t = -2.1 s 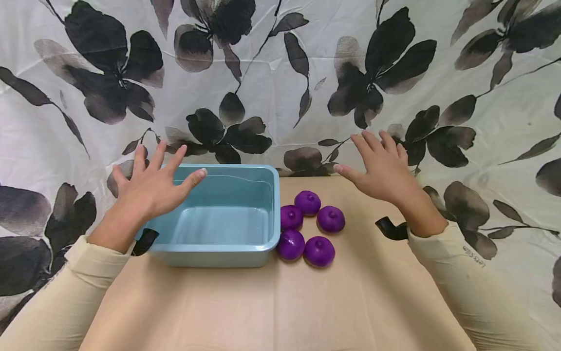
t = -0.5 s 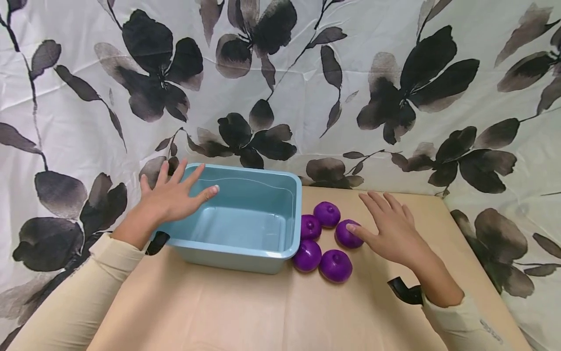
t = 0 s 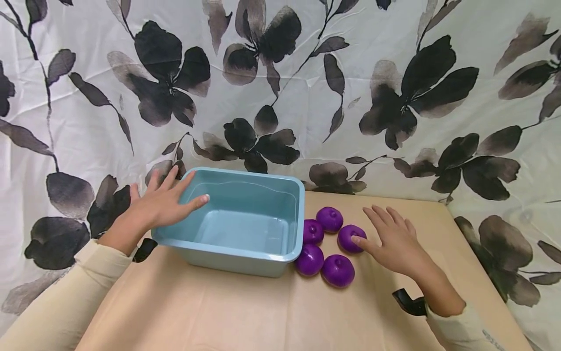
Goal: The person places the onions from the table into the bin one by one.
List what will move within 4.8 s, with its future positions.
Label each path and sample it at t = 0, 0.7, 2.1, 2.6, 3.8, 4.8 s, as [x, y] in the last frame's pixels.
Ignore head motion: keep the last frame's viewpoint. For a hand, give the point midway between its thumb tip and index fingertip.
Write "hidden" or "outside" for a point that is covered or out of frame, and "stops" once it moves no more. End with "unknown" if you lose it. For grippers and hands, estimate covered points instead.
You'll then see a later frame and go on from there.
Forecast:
purple onion: [352, 239] [352, 239] [352, 235] [356, 233] [339, 222] [295, 217]
left hand: [206, 183] [189, 194] [180, 199] [180, 200] stops
right hand: [365, 223] [362, 232] [357, 234] [361, 232] [341, 223] [297, 218]

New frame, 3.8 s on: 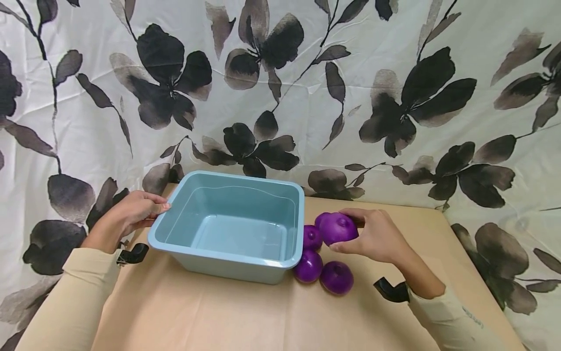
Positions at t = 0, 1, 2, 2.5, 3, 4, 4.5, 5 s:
purple onion: [338, 229] [294, 223] [247, 220] [228, 217] [216, 210] [207, 208] [204, 211] [205, 213]
right hand: [340, 231] [296, 224] [250, 220] [231, 220] [220, 210] [212, 207] [210, 210] [210, 213]

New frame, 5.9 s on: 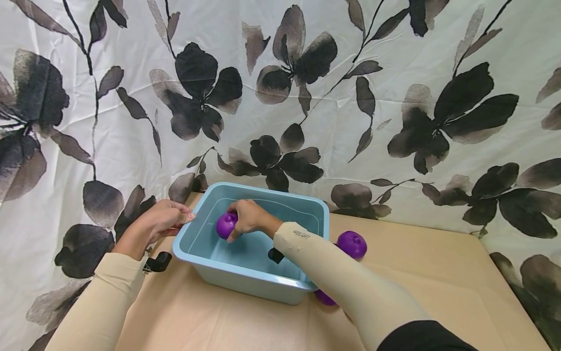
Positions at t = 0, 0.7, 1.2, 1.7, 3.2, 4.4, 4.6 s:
purple onion: [229, 226] [229, 228] [234, 240] stops
right hand: [233, 226] [233, 226] [233, 223] [240, 219] [365, 266] [369, 304] [370, 299]

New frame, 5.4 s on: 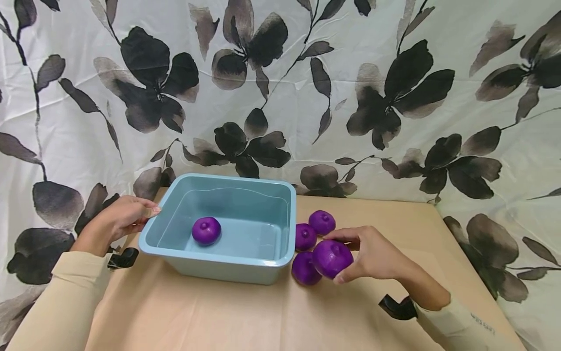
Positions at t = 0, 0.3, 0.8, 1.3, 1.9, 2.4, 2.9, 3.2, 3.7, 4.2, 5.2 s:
purple onion: [332, 258] [326, 254] [301, 244] [273, 235] [237, 230] [215, 229] [202, 229] [195, 231] [190, 234] [185, 233] [185, 236]
right hand: [335, 261] [330, 256] [305, 246] [276, 238] [241, 233] [219, 233] [206, 230] [199, 232] [194, 234] [189, 234] [190, 238]

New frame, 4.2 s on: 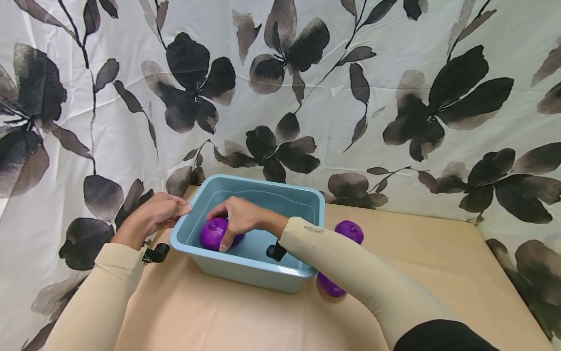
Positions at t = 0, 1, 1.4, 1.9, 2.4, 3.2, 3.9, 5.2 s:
purple onion: [216, 234] [215, 237] [215, 237] [221, 250] stops
right hand: [218, 235] [219, 239] [218, 240] [223, 223] [273, 198] [358, 222] [355, 234] [361, 222]

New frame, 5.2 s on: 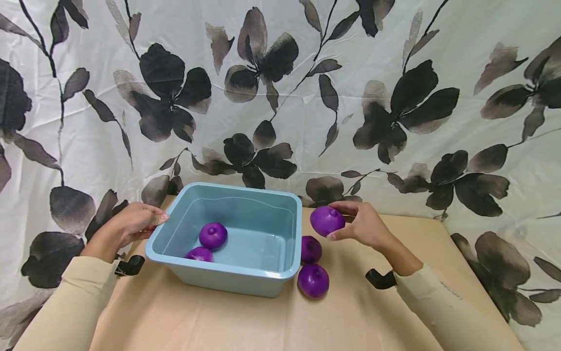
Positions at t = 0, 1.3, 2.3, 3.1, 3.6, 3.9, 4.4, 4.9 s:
purple onion: [327, 221] [271, 205] [240, 204] [236, 208] [234, 217] [235, 220] [236, 225] [238, 230]
right hand: [335, 222] [278, 206] [247, 203] [243, 207] [242, 218] [243, 221] [244, 226] [245, 230]

